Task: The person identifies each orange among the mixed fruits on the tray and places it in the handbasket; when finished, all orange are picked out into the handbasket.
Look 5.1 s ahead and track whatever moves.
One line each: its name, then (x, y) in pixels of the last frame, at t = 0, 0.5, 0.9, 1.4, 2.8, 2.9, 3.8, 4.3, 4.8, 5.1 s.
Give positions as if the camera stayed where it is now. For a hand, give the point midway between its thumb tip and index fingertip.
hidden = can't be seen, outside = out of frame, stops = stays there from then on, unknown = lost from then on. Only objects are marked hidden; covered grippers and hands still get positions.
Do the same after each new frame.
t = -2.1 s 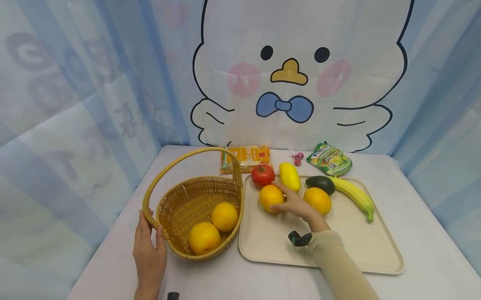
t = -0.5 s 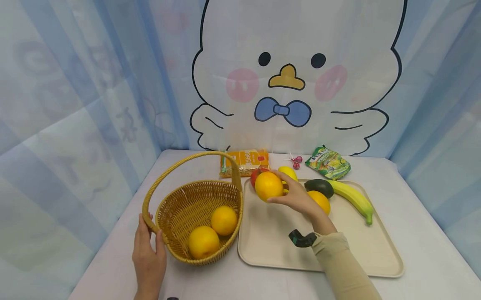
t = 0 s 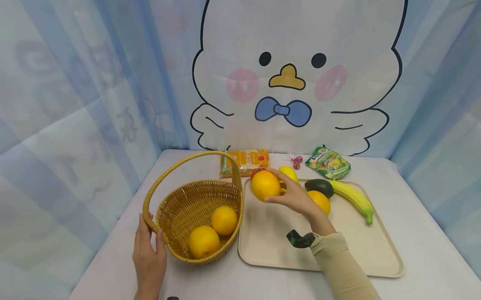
orange: (265, 186) (259, 187) (252, 188) (246, 189) (224, 192) (223, 193) (209, 195) (203, 198) (194, 201) (189, 202)
right hand: (266, 183) (258, 184) (251, 186) (246, 187) (225, 190) (223, 190) (210, 193) (203, 195) (193, 198) (188, 199)

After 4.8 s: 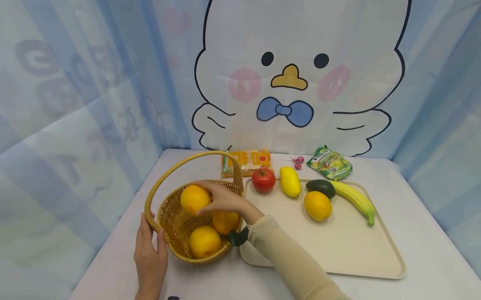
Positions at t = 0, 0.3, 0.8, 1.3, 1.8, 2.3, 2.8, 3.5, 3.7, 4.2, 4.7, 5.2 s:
orange: (195, 201) (190, 202) (183, 209) (178, 217) (179, 222) (180, 223) stops
right hand: (195, 197) (190, 199) (181, 206) (178, 214) (178, 219) (180, 215) (184, 210) (192, 204) (195, 202) (214, 198) (243, 188) (272, 181)

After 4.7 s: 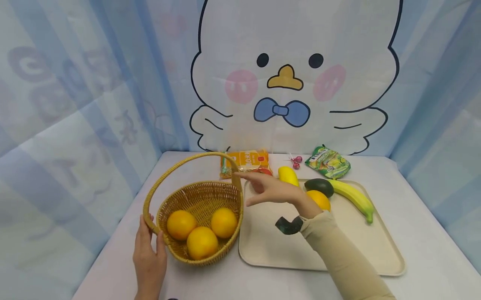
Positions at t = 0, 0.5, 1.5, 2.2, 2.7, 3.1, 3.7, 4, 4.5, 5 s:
right hand: (241, 188) (269, 180) (310, 169) (319, 178) (318, 188) (318, 190) (313, 197) (313, 198) (313, 198) (310, 195)

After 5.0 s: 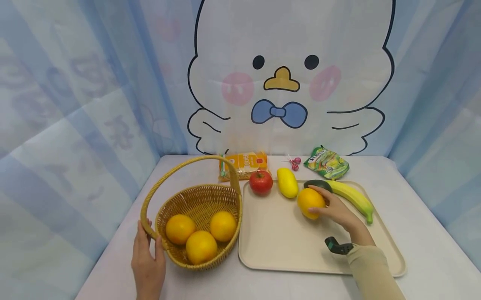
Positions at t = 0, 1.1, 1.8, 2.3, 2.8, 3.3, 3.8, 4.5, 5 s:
orange: (311, 203) (300, 197) (283, 195) (270, 194) (255, 194) (245, 195) (234, 195) (223, 194) (213, 192)
right hand: (309, 196) (297, 190) (282, 189) (269, 188) (253, 189) (242, 189) (233, 189) (222, 188) (211, 186)

